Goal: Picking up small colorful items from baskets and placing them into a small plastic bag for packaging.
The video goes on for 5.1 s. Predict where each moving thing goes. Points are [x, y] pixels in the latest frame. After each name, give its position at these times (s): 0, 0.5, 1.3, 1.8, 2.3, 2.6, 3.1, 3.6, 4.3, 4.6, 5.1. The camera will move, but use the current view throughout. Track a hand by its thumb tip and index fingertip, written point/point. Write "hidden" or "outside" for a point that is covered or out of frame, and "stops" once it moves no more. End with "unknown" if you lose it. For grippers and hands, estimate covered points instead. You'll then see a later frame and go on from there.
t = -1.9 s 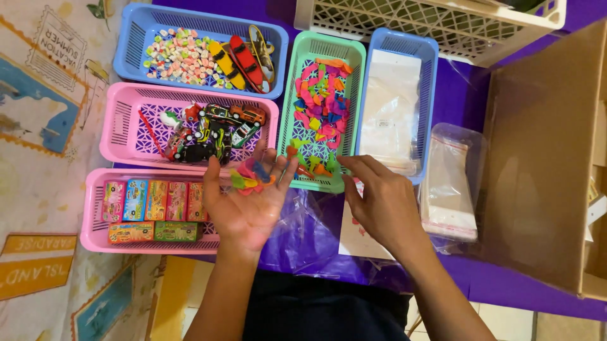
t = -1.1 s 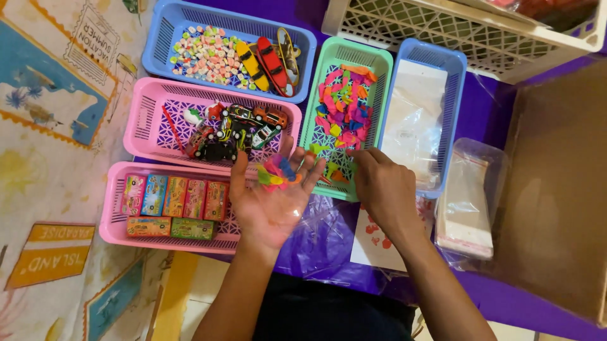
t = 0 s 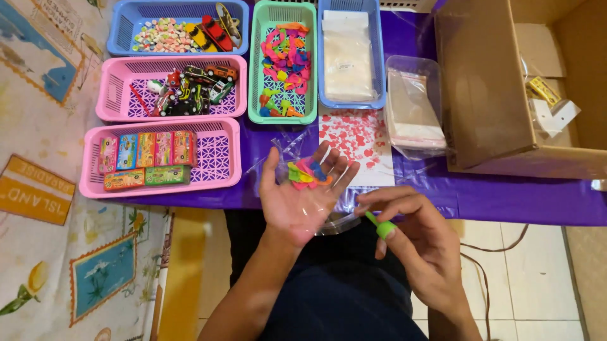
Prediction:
small clear plastic bag of colorful balloons: [316, 189] [313, 206] [311, 207] [316, 211] stops
green plastic balloon nozzle: [382, 227] [351, 273] [334, 249] [312, 229] [303, 224] [304, 221] [302, 210] [301, 207] [299, 202] [298, 201] [296, 196]
left hand: [277, 147]/[326, 146] [271, 163]/[326, 164] [266, 162]/[323, 165] [274, 167]/[337, 166] [273, 170]/[337, 169] [278, 169]/[339, 168] [288, 170]/[349, 173] [287, 169]/[345, 174] [300, 175]/[353, 168] [301, 176]/[349, 167] [301, 179]/[344, 167]
right hand: [386, 225]/[381, 222] [345, 282]/[351, 266] [349, 258]/[344, 249] [314, 241]/[321, 234] [311, 238]/[310, 227] [315, 239]/[310, 225] [313, 289]/[309, 226] [313, 287]/[307, 222] [309, 291]/[307, 215] [310, 296]/[309, 216] [349, 245]/[340, 240]

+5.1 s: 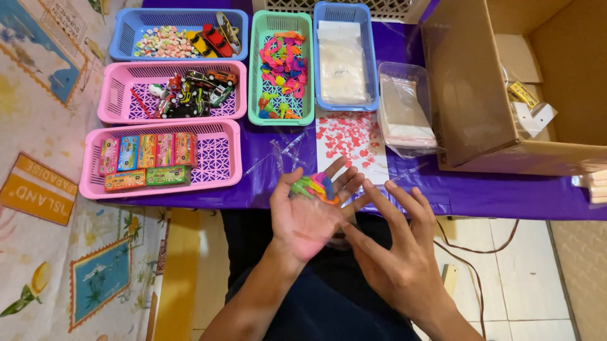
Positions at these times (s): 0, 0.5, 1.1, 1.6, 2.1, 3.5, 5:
small clear plastic bag of colorful balloons: [320, 201] [348, 207] [333, 182] [347, 196] [352, 194] [341, 204] [343, 203]
green plastic balloon nozzle: [300, 189] [323, 201] [334, 185] [358, 197] [362, 197] [351, 209] [352, 214]
left hand: [305, 172]/[344, 160] [328, 203]/[338, 206] [340, 197]/[340, 185] [323, 188]/[325, 178] [333, 192]/[329, 177] [355, 173]/[345, 158] [322, 181]/[323, 164]
right hand: [353, 232]/[344, 226] [395, 201]/[385, 204] [350, 218]/[362, 189] [375, 187]/[373, 184] [377, 186]/[376, 180] [365, 206]/[363, 194] [365, 209]/[372, 202]

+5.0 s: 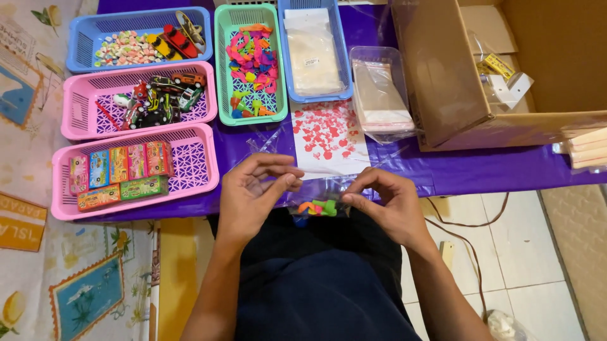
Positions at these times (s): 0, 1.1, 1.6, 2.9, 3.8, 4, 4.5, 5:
green plastic balloon nozzle: [328, 207] [336, 198] [327, 196] [322, 195] [336, 206] [336, 210] [333, 211] [331, 212]
left hand: [294, 177]/[293, 160] [328, 213]/[320, 183] [328, 205]/[316, 185] [330, 201]/[313, 189] [315, 189]/[319, 185] [315, 192]/[316, 181] [304, 184]/[311, 181] [305, 182]/[313, 183]
right hand: [342, 201]/[348, 192] [358, 181]/[362, 176] [337, 206]/[341, 194] [343, 193]/[343, 188] [350, 183]/[346, 179] stops

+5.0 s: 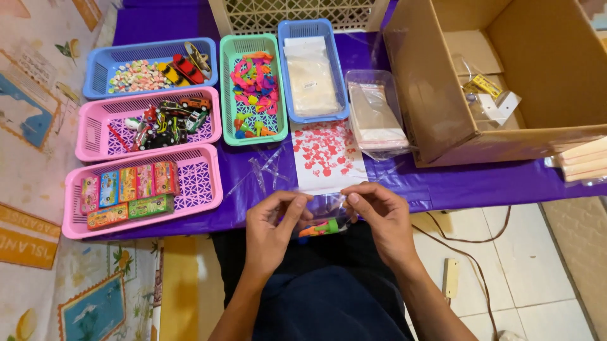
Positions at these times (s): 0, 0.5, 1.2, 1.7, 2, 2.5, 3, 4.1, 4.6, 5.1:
small clear plastic bag of colorful balloons: [323, 216] [324, 216] [324, 213] [320, 214] [320, 212] [344, 216] [344, 225] [342, 230] [345, 239] [346, 239]
green plastic balloon nozzle: [330, 226] [331, 227] [330, 225] [325, 223] [326, 222] [333, 225] [342, 229] hidden [352, 248] [354, 250]
left hand: [304, 198]/[312, 199] [304, 199]/[311, 199] [303, 202]/[311, 204] [298, 199]/[306, 203] [298, 197]/[305, 198] [348, 201]/[345, 199] [340, 198]/[337, 196] [330, 208]/[331, 212] [329, 215]/[326, 219] [319, 217]/[317, 219]
right hand: [350, 196]/[344, 190] [351, 197]/[346, 192] [353, 197]/[348, 193] [350, 198]/[348, 193] [350, 197]/[348, 195] [348, 202]/[347, 201] [343, 209]/[342, 202] [341, 221]/[333, 214] [345, 224]/[336, 217] [344, 222]/[338, 221]

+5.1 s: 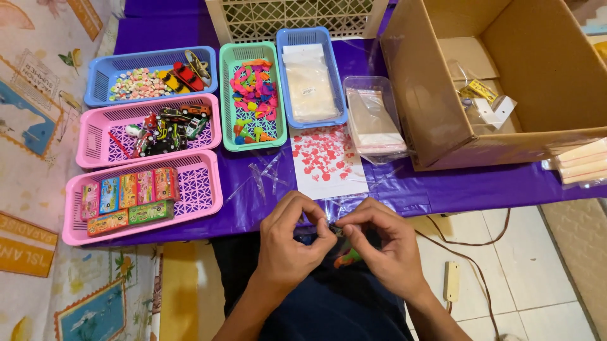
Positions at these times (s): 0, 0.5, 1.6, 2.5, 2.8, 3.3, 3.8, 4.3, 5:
small clear plastic bag of colorful balloons: [346, 243] [348, 238] [350, 216] stops
green plastic balloon nozzle: [355, 254] [360, 249] [361, 228] [364, 231] stops
thin clear adhesive backing strip: hidden [321, 237] [290, 202] [285, 196] [283, 195] [270, 175] [270, 180] [269, 181] [265, 180]
left hand: [320, 221]/[317, 223] [297, 217]/[295, 214] [258, 200]/[260, 201] [249, 192]/[253, 194] [244, 190]/[249, 192] [268, 183]/[262, 185] [273, 185]/[262, 193] [274, 187]/[267, 189] [269, 185]/[268, 178]
right hand: [344, 226]/[338, 225] [360, 213]/[354, 212] [379, 204]/[372, 204] [379, 205]/[372, 207] [378, 206]/[372, 207] [388, 201]/[381, 199] [387, 201]/[381, 201] stops

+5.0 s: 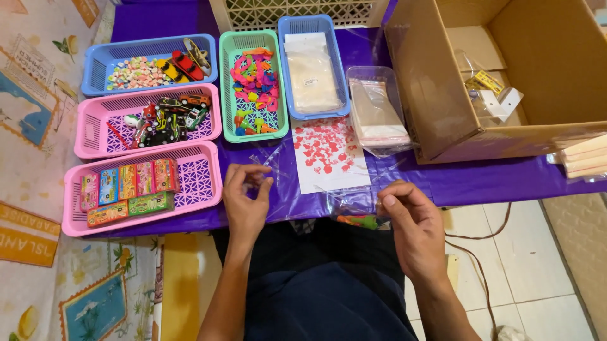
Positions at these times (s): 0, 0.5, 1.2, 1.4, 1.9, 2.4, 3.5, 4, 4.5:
small clear plastic bag of colorful balloons: [357, 208] [357, 208] [356, 208] [356, 208] [357, 210] [357, 210] [333, 216] [328, 218] [330, 221]
green plastic balloon nozzle: [368, 222] [369, 221] [368, 221] [368, 222] [368, 223] [368, 223] [340, 228] [335, 231] [338, 238]
thin clear adhesive backing strip: [266, 171] [269, 173] [272, 172] stops
left hand: [270, 177]/[269, 170] [274, 187]/[251, 137] [268, 174]/[270, 171] [260, 172]/[270, 175] [276, 179]/[277, 179] [275, 182]/[275, 181] [309, 194]/[315, 192] [305, 205]/[308, 193] [300, 204]/[306, 197]
right hand: [386, 196]/[381, 197] [386, 198]/[380, 197] [383, 198]/[377, 197] [383, 198]/[377, 196] [385, 198]/[378, 197] [384, 198]/[378, 198] [370, 196]/[363, 191] [363, 198]/[361, 192] [367, 202]/[364, 194]

